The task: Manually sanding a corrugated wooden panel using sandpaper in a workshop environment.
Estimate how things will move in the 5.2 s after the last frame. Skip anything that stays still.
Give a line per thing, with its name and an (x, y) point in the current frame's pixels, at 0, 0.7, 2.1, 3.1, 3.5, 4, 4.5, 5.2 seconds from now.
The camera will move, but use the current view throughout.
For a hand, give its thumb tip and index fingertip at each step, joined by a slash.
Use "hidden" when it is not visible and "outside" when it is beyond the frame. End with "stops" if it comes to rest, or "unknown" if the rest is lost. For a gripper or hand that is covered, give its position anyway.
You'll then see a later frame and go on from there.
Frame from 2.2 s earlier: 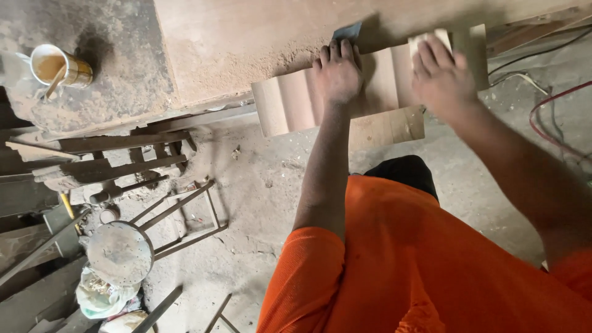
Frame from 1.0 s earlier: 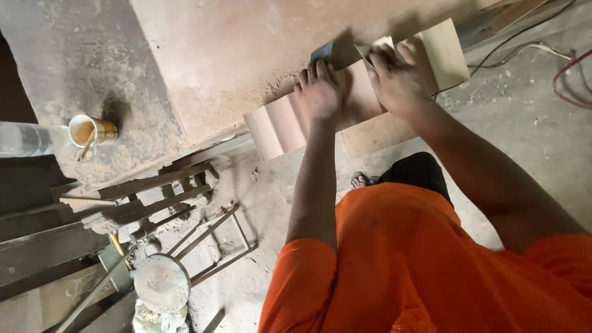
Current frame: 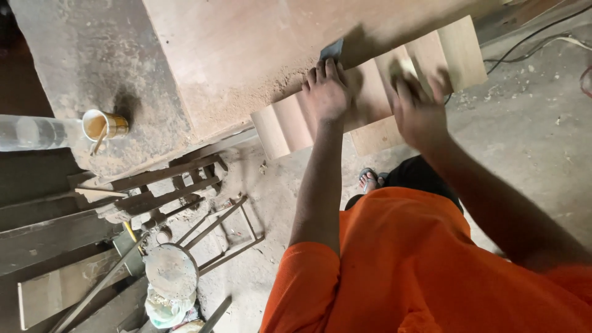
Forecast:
cream-backed sandpaper piece: (401, 71) (401, 68) (402, 72) (407, 89) (406, 97) (396, 82) (380, 56) (401, 140)
right hand: (398, 96)/(397, 78) (396, 100)/(396, 79) (398, 98)/(397, 77) (399, 103)/(399, 84) (402, 112)/(401, 94) (393, 102)/(391, 80) (380, 87)/(378, 65) (405, 146)/(400, 124)

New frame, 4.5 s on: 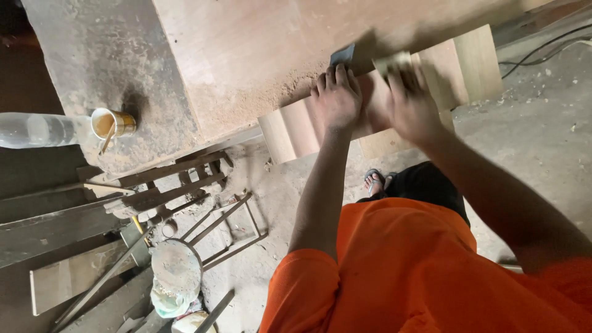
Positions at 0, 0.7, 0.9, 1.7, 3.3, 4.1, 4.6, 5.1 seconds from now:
cream-backed sandpaper piece: (392, 66) (411, 153) (431, 134) (405, 48) (418, 83) (413, 57) (410, 49) (426, 86)
dark gray rectangular sanding pad: (341, 58) (342, 58) (342, 56) (333, 55) (328, 112) stops
left hand: (349, 73)/(339, 64) (348, 74)/(338, 65) (349, 73)/(340, 66) (344, 72)/(333, 62) (443, 100)/(420, 86) (431, 78)/(418, 60) (429, 74)/(416, 57) (438, 106)/(429, 86)
right hand: (391, 97)/(389, 75) (414, 158)/(409, 136) (424, 164)/(422, 143) (403, 83)/(403, 68) outside (441, 43)/(446, 42) stops

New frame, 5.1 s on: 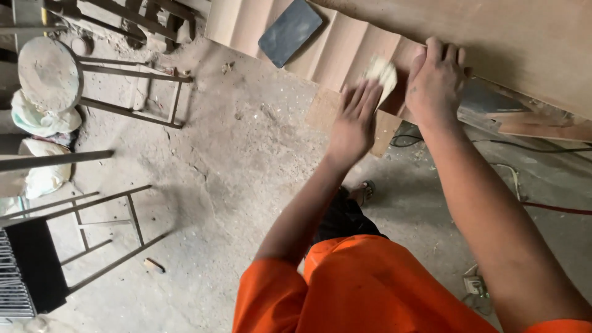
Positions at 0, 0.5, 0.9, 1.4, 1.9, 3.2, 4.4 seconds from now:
cream-backed sandpaper piece: (379, 79) (375, 84) (371, 87) (392, 40) (395, 29) (391, 58) (387, 60)
left hand: (374, 105)/(381, 80) (373, 107)/(381, 83) (369, 109)/(377, 87) (389, 73)/(392, 50) (391, 68)/(395, 43) (397, 96)/(404, 68) (388, 93)/(396, 70)

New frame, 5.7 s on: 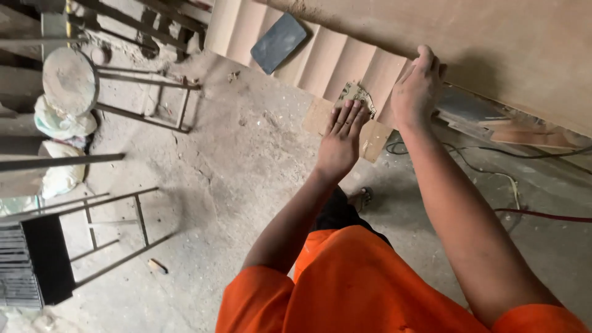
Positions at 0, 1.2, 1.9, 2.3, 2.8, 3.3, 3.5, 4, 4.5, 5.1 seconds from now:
cream-backed sandpaper piece: (355, 100) (359, 94) (355, 83) (353, 96) (337, 117) (367, 85) (382, 54) (380, 49) (364, 88) (371, 74)
left hand: (357, 124)/(368, 101) (360, 116)/(371, 92) (357, 113)/(366, 90) (348, 131)/(360, 107) (344, 145)/(341, 124) (364, 114)/(369, 86) (370, 81)/(381, 52) (364, 81)/(377, 57) (349, 115)/(363, 92) (361, 98)/(373, 77)

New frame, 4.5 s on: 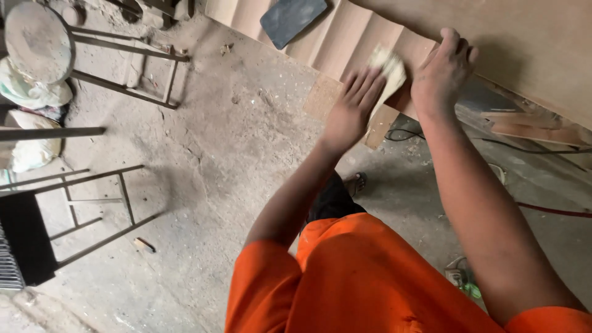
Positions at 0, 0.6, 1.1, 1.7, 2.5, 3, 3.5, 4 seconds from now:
cream-backed sandpaper piece: (386, 71) (394, 56) (411, 35) (328, 156) (404, 30) (403, 25) (374, 72) (362, 82)
left hand: (366, 100)/(385, 76) (381, 82)/(396, 59) (396, 68)/(407, 44) (329, 158)/(332, 148) (340, 13)/outside stops
right hand: (443, 49)/(443, 33) (443, 49)/(444, 35) (445, 57)/(445, 38) (328, 168)/(325, 128) (369, 48)/(401, 26) (368, 53)/(397, 28) (351, 88)/(374, 65) (340, 86)/(359, 68)

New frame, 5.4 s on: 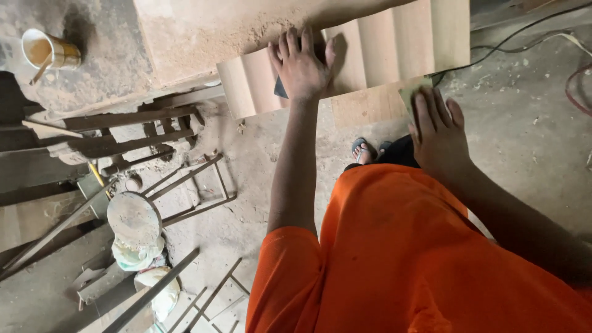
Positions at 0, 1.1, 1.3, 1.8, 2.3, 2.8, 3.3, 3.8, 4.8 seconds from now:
cream-backed sandpaper piece: (416, 97) (398, 77) (398, 5) (404, 26) (405, 67) (407, 75) (405, 101) (384, 74) (384, 9)
right hand: (408, 128)/(414, 98) (393, 92)/(396, 66) (378, 39)/(398, 2) (383, 66)/(400, 26) (389, 91)/(400, 55) (390, 96)/(402, 62) (398, 128)/(402, 94) (370, 89)/(377, 59) (380, 56)/(383, 25)

